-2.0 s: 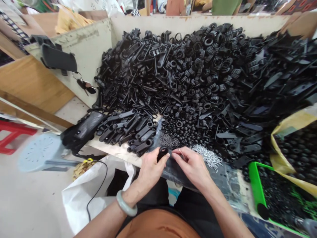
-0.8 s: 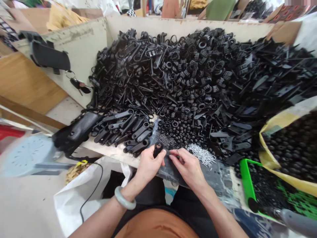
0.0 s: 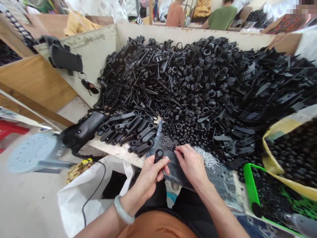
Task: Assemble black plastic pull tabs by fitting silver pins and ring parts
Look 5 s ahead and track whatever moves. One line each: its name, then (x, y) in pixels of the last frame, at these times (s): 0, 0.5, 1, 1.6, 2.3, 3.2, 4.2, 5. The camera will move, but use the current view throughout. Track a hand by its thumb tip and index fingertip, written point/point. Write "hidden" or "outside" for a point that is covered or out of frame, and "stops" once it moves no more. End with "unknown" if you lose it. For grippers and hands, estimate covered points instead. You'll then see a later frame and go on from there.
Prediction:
black plastic pull tab with ring end: (159, 157) (161, 159) (163, 159) (165, 162) (168, 166) (175, 170) (178, 170) (175, 166)
thin metal pick tool with dark handle: (179, 153) (186, 166) (187, 167) (189, 171) (187, 175) (195, 175) (192, 176) hidden
left hand: (171, 156)/(165, 164) (173, 159)/(168, 164) (176, 159)/(170, 164) (178, 162)/(173, 168) (180, 168)/(176, 174) (186, 167)/(181, 173) (181, 183)/(185, 177) (181, 166)/(179, 172)
right hand: (178, 149)/(175, 152) (183, 163)/(180, 166) (184, 164)/(181, 165) (183, 167)/(179, 167) (184, 172)/(180, 174) (187, 171)/(185, 169) (187, 171)/(182, 176) (195, 181)/(182, 169)

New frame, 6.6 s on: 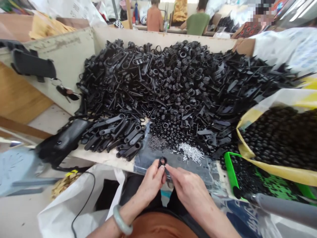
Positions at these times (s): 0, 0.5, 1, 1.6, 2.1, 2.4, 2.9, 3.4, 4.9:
black plastic pull tab with ring end: (162, 163) (162, 164) (162, 165) (162, 164) (162, 164) (163, 163) (167, 169) (161, 160) (154, 174)
left hand: (166, 164)/(166, 168) (165, 165)/(166, 168) (165, 165)/(166, 169) (166, 165)/(164, 169) (165, 165)/(165, 168) (166, 169)/(166, 170) (170, 174)/(171, 170) (163, 160)/(164, 157) (160, 171)/(161, 163)
right hand: (174, 175)/(164, 167) (177, 175)/(164, 169) (177, 176)/(165, 168) (176, 177)/(166, 168) (173, 172)/(165, 174) (171, 172)/(170, 177) (182, 176)/(181, 184) (218, 221)/(203, 196) (208, 128)/(203, 126)

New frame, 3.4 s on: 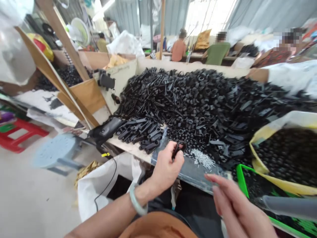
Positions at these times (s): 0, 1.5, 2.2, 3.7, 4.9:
black plastic pull tab with ring end: (177, 150) (169, 164) (184, 158) (187, 164) (181, 161)
left hand: (179, 149)/(179, 149) (174, 162)/(175, 159) (183, 149)/(188, 154) (188, 163)/(181, 152) (180, 161)/(179, 154)
right hand: (217, 195)/(208, 178) (221, 139)/(216, 136) (192, 165)/(187, 156) unknown

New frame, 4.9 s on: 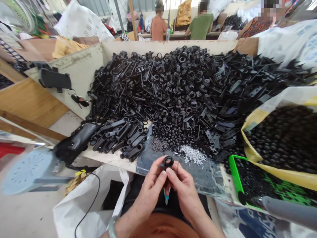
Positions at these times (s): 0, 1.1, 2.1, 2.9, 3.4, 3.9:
black plastic pull tab with ring end: (167, 169) (168, 167) hidden (133, 146) hidden hidden
thin metal pick tool with dark handle: hidden (178, 154) (186, 138) (194, 145) (181, 137) (175, 117)
left hand: (166, 170)/(166, 159) (169, 170)/(167, 151) (175, 166)/(179, 163) (137, 144)/(139, 138) (132, 138)/(139, 138) (131, 130)/(138, 127)
right hand: (166, 169)/(162, 169) (172, 159)/(169, 162) (186, 137)/(184, 137) (190, 142)/(189, 141) (175, 134)/(173, 135) (173, 120)/(174, 121)

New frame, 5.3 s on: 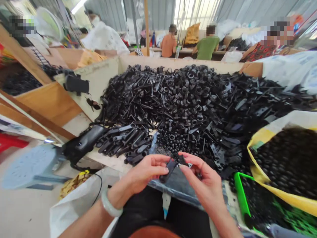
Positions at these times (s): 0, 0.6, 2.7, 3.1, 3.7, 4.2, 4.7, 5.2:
black plastic pull tab with ring end: (171, 167) (172, 184) (183, 198) (175, 184) (170, 186) (166, 188) (165, 187) (159, 172)
left hand: (170, 171)/(170, 160) (172, 192)/(176, 184) (187, 206)/(188, 189) (171, 192)/(175, 176) (177, 190)/(176, 188) (173, 192)/(173, 190) (173, 185)/(174, 187) (167, 168)/(164, 175)
right hand: (182, 166)/(182, 164) (179, 186)/(175, 175) unknown

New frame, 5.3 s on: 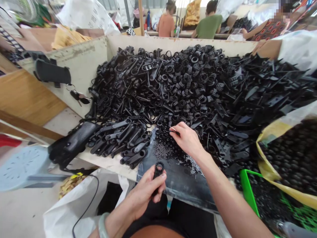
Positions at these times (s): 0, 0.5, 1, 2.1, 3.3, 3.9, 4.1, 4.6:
black plastic pull tab with ring end: (158, 173) (151, 171) (157, 164) (161, 172) (166, 179) (171, 192) (171, 191) (172, 189)
thin metal pick tool with dark handle: (176, 132) (176, 159) (172, 161) (178, 169) (192, 188) (194, 190) (190, 192) (187, 194)
left hand: (169, 173)/(165, 175) (163, 173)/(159, 174) (161, 163)/(161, 167) (175, 170)/(166, 179) (180, 178)/(165, 185) (181, 205)/(178, 192) (179, 206)/(176, 192) (175, 206)/(177, 196)
right hand: (172, 131)/(170, 132) (172, 159)/(171, 162) (169, 160)/(169, 164) (177, 171)/(174, 172) (181, 182)/(178, 179) (183, 186)/(181, 183) (178, 188)/(175, 186) (178, 190)/(178, 200)

